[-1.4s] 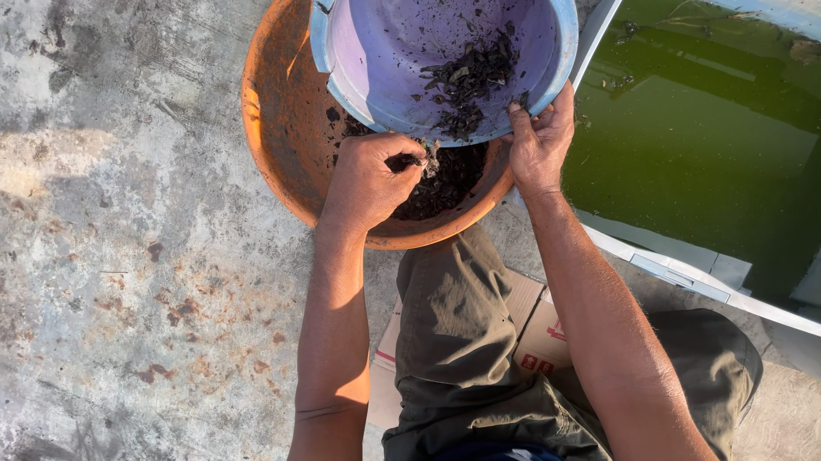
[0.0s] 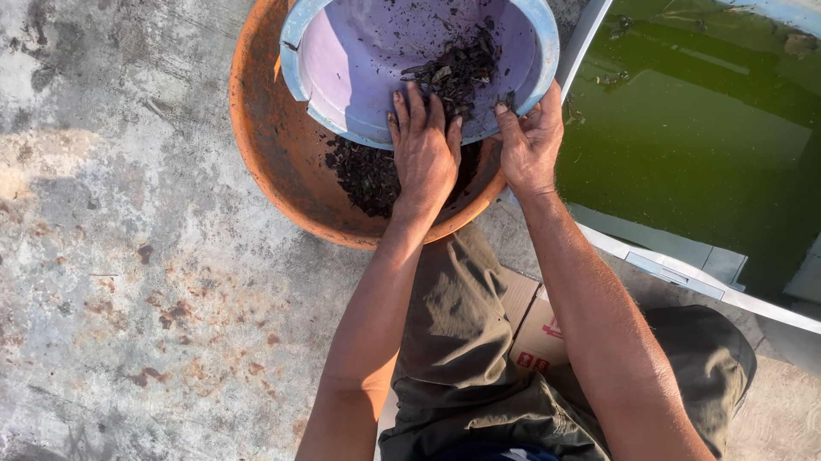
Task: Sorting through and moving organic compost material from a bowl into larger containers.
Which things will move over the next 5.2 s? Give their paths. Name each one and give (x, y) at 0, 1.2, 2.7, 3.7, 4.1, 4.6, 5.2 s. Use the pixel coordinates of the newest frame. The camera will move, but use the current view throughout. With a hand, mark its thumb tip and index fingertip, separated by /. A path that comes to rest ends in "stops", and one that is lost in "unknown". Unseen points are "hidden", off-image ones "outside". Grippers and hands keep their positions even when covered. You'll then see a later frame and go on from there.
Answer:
purple plastic bowl with blue rim: (418, 54) (414, 60) (439, 47) (442, 46) (440, 46) (433, 46) (421, 51)
left hand: (457, 122)/(431, 98) (456, 135)/(476, 94) (399, 140)/(408, 121) (411, 166)/(439, 139) (420, 139)/(428, 113) (413, 144)/(415, 86) (469, 117)/(431, 87)
right hand: (502, 106)/(533, 65) (499, 108)/(522, 65) (516, 101)/(552, 64) (518, 100)/(551, 66) (517, 101)/(551, 67) (513, 101)/(551, 63) (504, 102)/(534, 60)

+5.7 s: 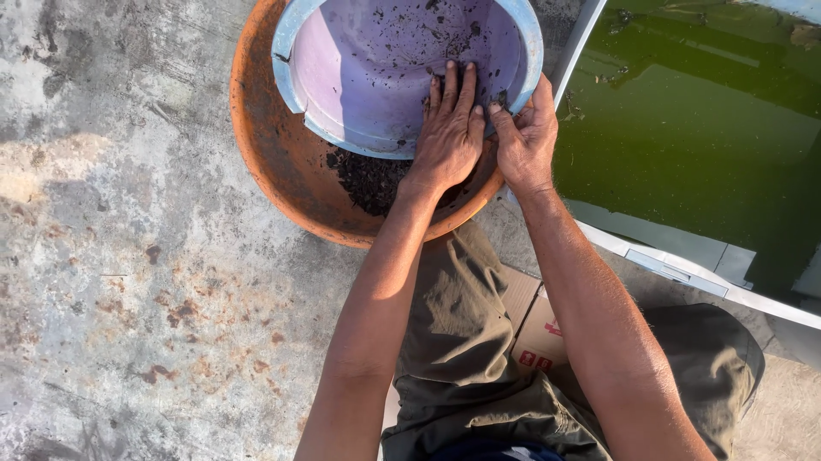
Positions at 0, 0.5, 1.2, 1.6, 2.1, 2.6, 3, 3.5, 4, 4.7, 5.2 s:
purple plastic bowl with blue rim: (408, 59) (414, 55) (434, 46) (438, 45) (441, 43) (424, 51) (435, 49) (495, 48) outside outside outside
left hand: (476, 109)/(468, 65) (453, 155)/(472, 119) (449, 138)/(443, 114) (405, 142)/(417, 117) (422, 161)/(426, 135) (404, 142)/(389, 125) (391, 131)/(374, 118) (406, 123)/(400, 110) (691, 161)/(696, 142) outside outside
right hand: (495, 105)/(521, 62) (498, 105)/(523, 64) (511, 100)/(546, 63) (515, 100)/(553, 63) (520, 101)/(558, 68) (518, 106)/(550, 73) (516, 110)/(555, 71) (565, 126)/(614, 80) outside outside outside

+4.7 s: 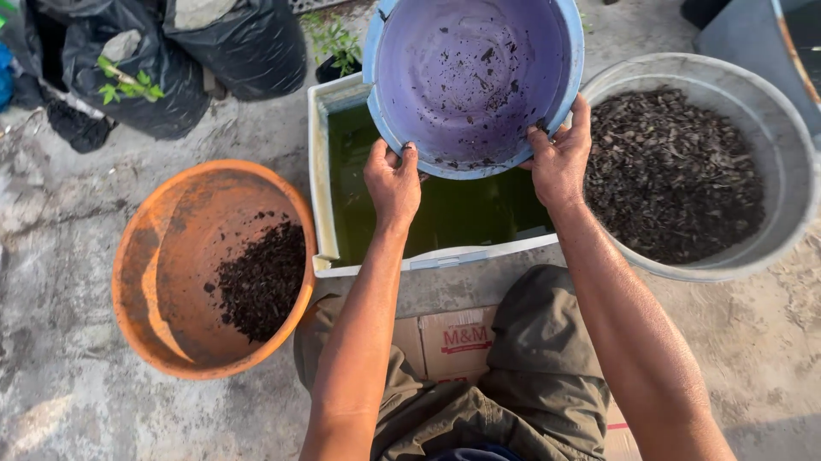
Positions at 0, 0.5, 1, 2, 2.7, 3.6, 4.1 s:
purple plastic bowl with blue rim: (472, 72) (479, 81) (529, 54) (564, 63) (565, 72) (570, 77) (570, 80)
left hand: (411, 144)/(411, 139) (423, 151)/(418, 143) (466, 117)/(463, 114) (498, 102)/(500, 92) (498, 108)/(499, 101) (503, 109)/(504, 105) (503, 110)/(504, 107)
right hand: (533, 129)/(567, 88) (539, 133)/(568, 93) (585, 101)/(617, 62) (551, 165)/(576, 162) (548, 198)/(534, 182) (562, 87)/(566, 68) (623, 73)/(611, 53)

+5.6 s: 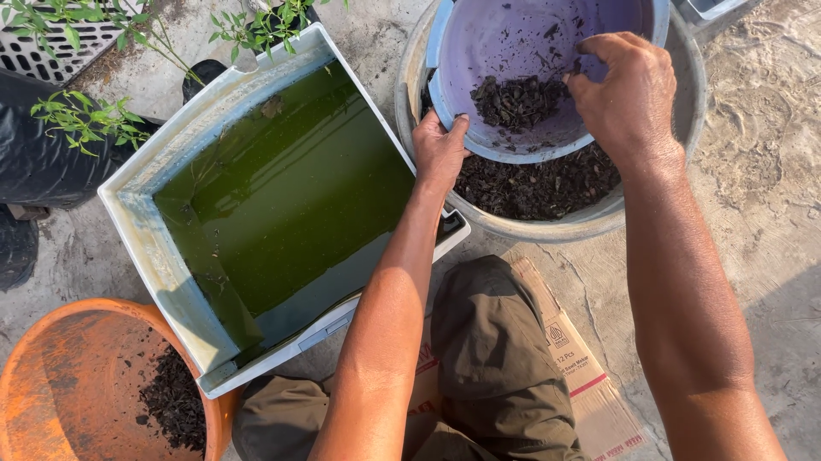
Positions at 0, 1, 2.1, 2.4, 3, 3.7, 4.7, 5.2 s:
right hand: (576, 80)/(584, 48) (482, 204)/(472, 147) (521, 193)/(518, 172) (544, 114)/(549, 92) (586, 45)/(571, 23) (536, 19)/(543, 25) unknown

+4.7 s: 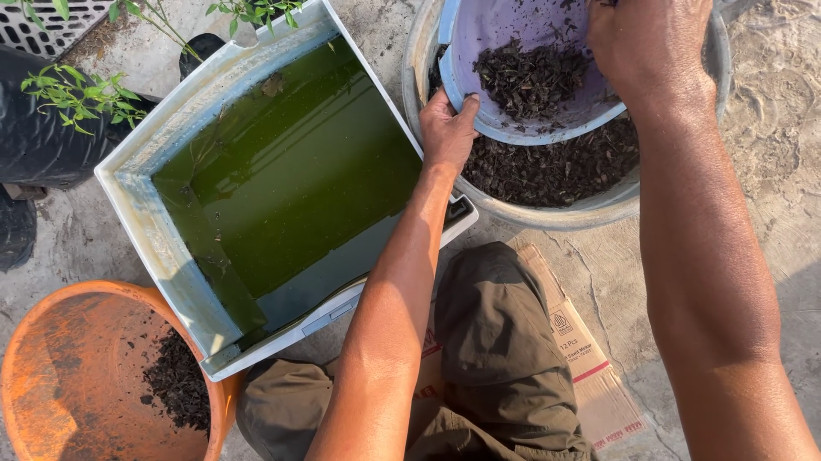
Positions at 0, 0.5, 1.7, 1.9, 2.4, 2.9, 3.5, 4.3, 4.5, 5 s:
purple plastic bowl with blue rim: (564, 49) (561, 48) (552, 53) (555, 54) (557, 57) (563, 59) stops

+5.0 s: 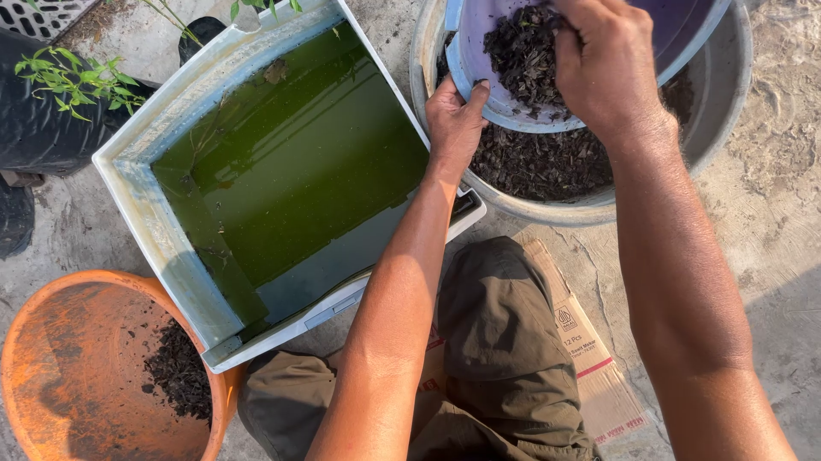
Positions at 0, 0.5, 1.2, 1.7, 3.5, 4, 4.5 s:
right hand: (577, 32)/(544, 12) (599, 83)/(599, 54) (525, 181)/(584, 154) (549, 190)/(558, 173) outside outside/(629, 5) outside/(618, 7)

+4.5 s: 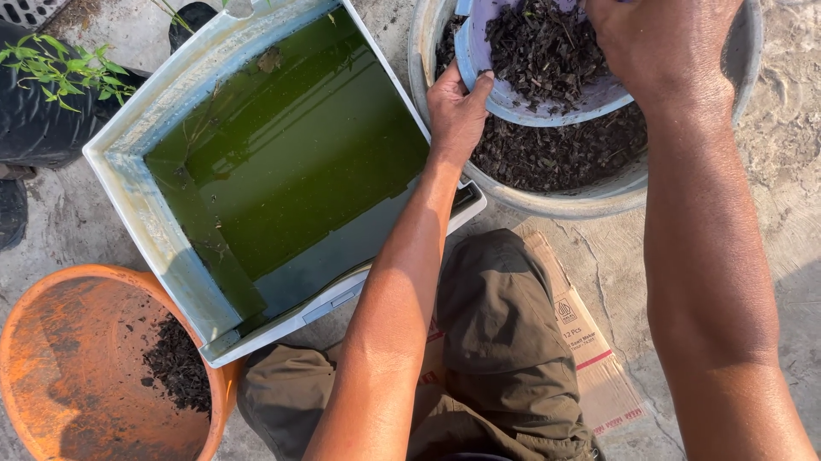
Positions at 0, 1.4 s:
right hand: outside (515, 180)/(573, 116)

